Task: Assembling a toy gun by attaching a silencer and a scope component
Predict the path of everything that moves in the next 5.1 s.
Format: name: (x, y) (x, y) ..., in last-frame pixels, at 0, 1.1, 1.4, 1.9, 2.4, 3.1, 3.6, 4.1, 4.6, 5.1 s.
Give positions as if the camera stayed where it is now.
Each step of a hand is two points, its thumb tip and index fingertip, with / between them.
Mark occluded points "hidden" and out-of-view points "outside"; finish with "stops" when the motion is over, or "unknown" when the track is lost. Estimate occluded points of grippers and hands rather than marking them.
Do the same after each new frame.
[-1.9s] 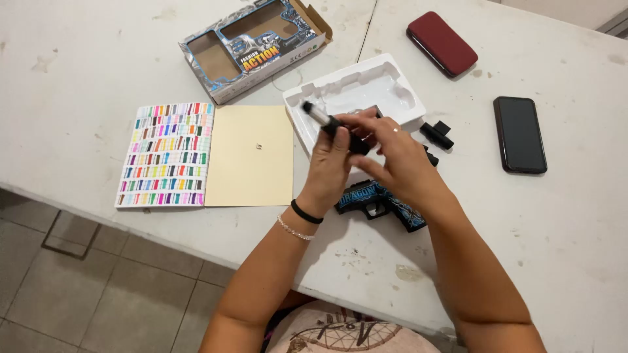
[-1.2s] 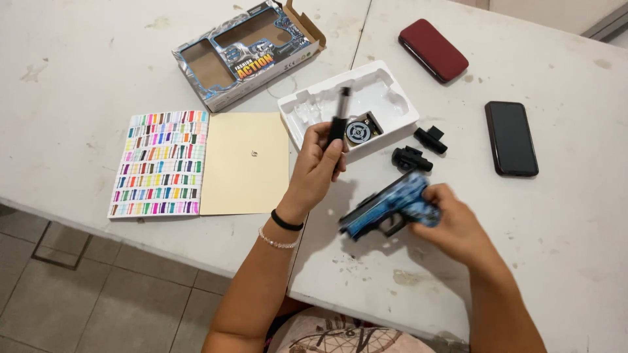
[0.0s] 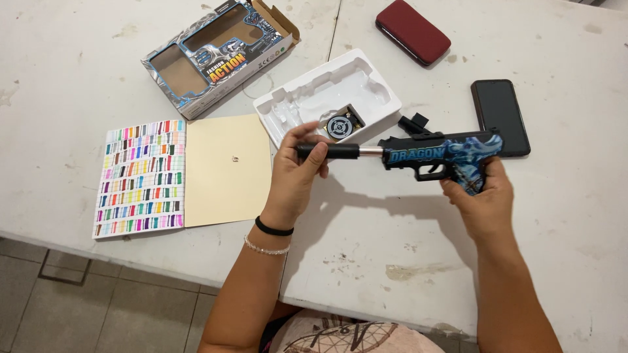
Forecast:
blue and black toy pistol: (447, 154) (384, 187) (388, 183) (388, 183) (385, 187) (363, 218) (376, 202) (364, 191) (338, 178) (341, 179)
black and silver toy silencer: (339, 151) (293, 140) (298, 137) (300, 136) (298, 138) (283, 167) (282, 147) (328, 101) (312, 89) (314, 89)
black toy scope: (396, 151) (396, 151) (396, 151) (396, 151) (396, 151) (396, 151) (396, 151) (396, 151) (396, 151) (410, 159)
left hand: (322, 145)/(316, 127) (253, 128)/(266, 114) (267, 125)/(271, 110) (270, 126)/(269, 111) (267, 124)/(269, 111) (240, 129)/(263, 148) (238, 136)/(273, 126) (382, 198)/(368, 168) (357, 168)/(342, 155) (345, 153)/(347, 159)
right hand: (444, 181)/(465, 161) (376, 215)/(378, 215) (380, 212)/(382, 213) (380, 211)/(382, 209) (375, 212)/(385, 200) (364, 243)/(367, 209) (371, 223)/(372, 209) (354, 237)/(363, 197) (403, 168)/(420, 141) (412, 173)/(427, 152)

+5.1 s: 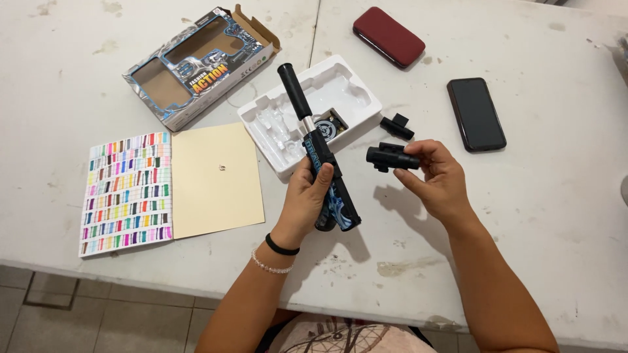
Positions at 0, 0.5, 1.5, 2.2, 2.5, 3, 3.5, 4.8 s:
blue and black toy pistol: (328, 181) (351, 191) (364, 203) (361, 206) (357, 203) (350, 198) (347, 197) (310, 148)
black and silver toy silencer: (296, 96) (321, 101) (362, 110) (359, 112) (351, 109) (343, 103) (340, 102) (368, 61)
black toy scope: (392, 158) (418, 162) (393, 162) (391, 164) (384, 168) (378, 173) (376, 177) (295, 108)
left hand: (330, 156)/(333, 162) (358, 175)/(354, 167) (374, 198)/(369, 175) (373, 198)/(369, 179) (367, 193)/(362, 176) (360, 187)/(354, 170) (355, 187)/(351, 169) (304, 160)/(322, 145)
right hand: (397, 172)/(409, 151) (432, 160)/(426, 136) (401, 170)/(401, 143) (398, 172)/(401, 142) (390, 177)/(390, 148) (384, 183)/(384, 153) (379, 189)/(382, 157) (402, 134)/(419, 124)

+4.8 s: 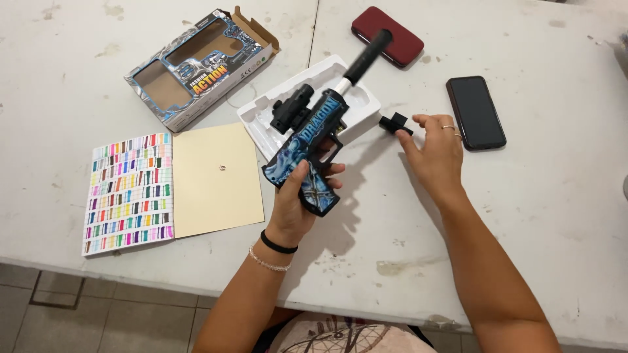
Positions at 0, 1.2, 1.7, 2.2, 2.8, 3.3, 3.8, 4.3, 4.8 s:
blue and black toy pistol: (307, 147) (326, 161) (334, 171) (339, 175) (347, 176) (346, 176) (343, 176) stops
black and silver toy silencer: (363, 61) (326, 51) (344, 59) (365, 69) (391, 81) (393, 85) (384, 83) (383, 89) (379, 85)
black toy scope: (291, 108) (295, 139) (300, 151) (306, 157) (318, 162) (318, 161) (315, 157) stops
small black toy laser sight: (395, 125) (400, 132) (403, 132) (402, 132) (397, 131) (391, 133) (387, 134) (386, 137) (376, 143)
left hand: (301, 159)/(319, 144) (330, 186)/(332, 142) (337, 179)/(335, 149) (340, 181)/(335, 148) (353, 182)/(348, 157) (349, 183)/(344, 163) (353, 179)/(347, 159) (348, 179)/(342, 161) (345, 178)/(340, 160)
right hand: (400, 133)/(417, 123) (391, 141)/(404, 117) (395, 136)/(402, 117) (398, 135)/(407, 114) (398, 131)/(405, 112) (391, 133)/(397, 109) (388, 133)/(400, 107) (384, 140)/(397, 112) (375, 145)/(386, 119)

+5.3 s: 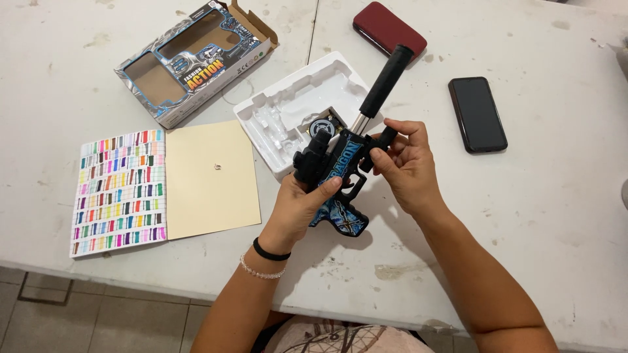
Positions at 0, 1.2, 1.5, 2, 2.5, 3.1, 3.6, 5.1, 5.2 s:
blue and black toy pistol: (337, 178) (349, 193) (350, 193) (351, 199) (353, 200) (355, 195) (360, 192) (355, 198) (354, 199)
black and silver toy silencer: (384, 87) (393, 94) (394, 93) (392, 92) (393, 93) (405, 100) (461, 173) (400, 101) (397, 98)
black toy scope: (311, 157) (315, 178) (319, 176) (320, 175) (320, 178) (322, 188) (351, 223) (324, 182) (323, 179)
small black toy laser sight: (377, 148) (395, 154) (395, 149) (398, 153) (401, 158) (401, 152) (398, 156) (401, 151) (401, 150)
left hand: (345, 179)/(339, 162) (356, 198)/(345, 167) (353, 197)/(343, 168) (352, 199)/(346, 174) (358, 203)/(350, 174) (357, 202)/(345, 177) (368, 210)/(364, 188) (363, 202)/(353, 175) (361, 203)/(352, 176)
right hand: (374, 151)/(386, 124) (396, 155)/(404, 135) (391, 151)/(392, 130) (402, 146)/(401, 131) (401, 154)/(403, 136) (415, 152)/(410, 133) (402, 139)/(384, 142) (409, 141)/(403, 134) (408, 134)/(403, 131)

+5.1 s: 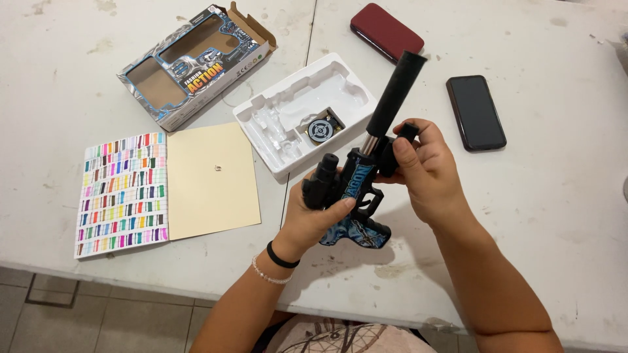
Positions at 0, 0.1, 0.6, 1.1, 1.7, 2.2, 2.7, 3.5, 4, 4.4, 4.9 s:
blue and black toy pistol: (351, 197) (350, 198) (348, 198) (343, 198) (337, 201) (336, 201) stops
black and silver toy silencer: (394, 100) (391, 98) (387, 97) (378, 100) (374, 111) (375, 111) (373, 114) (373, 112) (374, 109) (375, 109) (368, 99)
black toy scope: (320, 181) (320, 178) (320, 176) (316, 172) (317, 167) (316, 167) (314, 167) (314, 166) (314, 167) (312, 168) (307, 166)
small black toy laser sight: (395, 149) (395, 149) (393, 147) (386, 147) stops
left hand: (359, 201)/(349, 174) (357, 201)/(348, 175) (357, 198)/(347, 171) (354, 189)/(347, 178) (344, 183)/(344, 178) (345, 181)/(344, 175) (343, 180)/(341, 178) (343, 179)/(342, 174) (341, 182)/(342, 177) (342, 185)/(343, 178) (341, 177)/(345, 171)
right hand: (402, 139)/(397, 133) (402, 133)/(397, 130) (399, 130)/(396, 129) (389, 132)/(388, 130) (389, 130)/(388, 126) (389, 131)/(388, 126) (384, 134)/(385, 127) (389, 131)/(387, 128) (389, 133)/(388, 127) (388, 136)/(387, 127) (390, 132)/(388, 122)

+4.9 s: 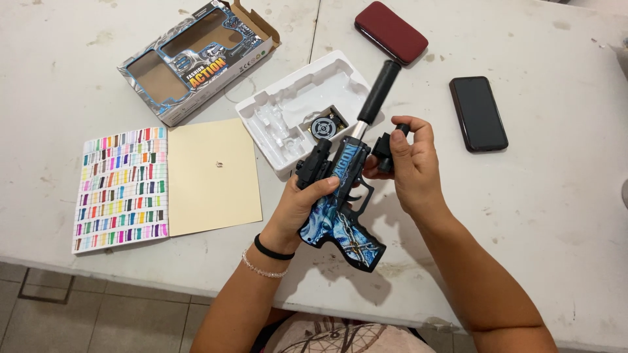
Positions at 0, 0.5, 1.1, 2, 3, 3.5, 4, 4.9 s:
blue and black toy pistol: (338, 198) (339, 193) (342, 196) (353, 187) (356, 188) (359, 190) (359, 190) (350, 192)
black and silver toy silencer: (377, 97) (373, 89) (382, 96) (413, 109) (417, 119) (415, 118) (417, 121) (396, 113)
black toy scope: (313, 164) (310, 164) (316, 168) (319, 182) (319, 185) (320, 186) (321, 188) (311, 183)
small black toy laser sight: (389, 148) (383, 149) (388, 145) (406, 150) (403, 159) (403, 159) (409, 161) (396, 167)
left hand: (348, 175)/(352, 169) (348, 180)/(342, 170) (349, 189)/(341, 170) (353, 203)/(348, 175) (355, 204)/(351, 177) (355, 203)/(350, 178) (355, 206)/(349, 180) (350, 206)/(341, 175)
right hand: (397, 130)/(394, 120) (388, 138)/(380, 135) (395, 134)/(386, 134) (422, 147)/(402, 136) (413, 152)/(396, 148) (413, 149)/(395, 148) (411, 165)/(400, 153) (385, 174)/(374, 159)

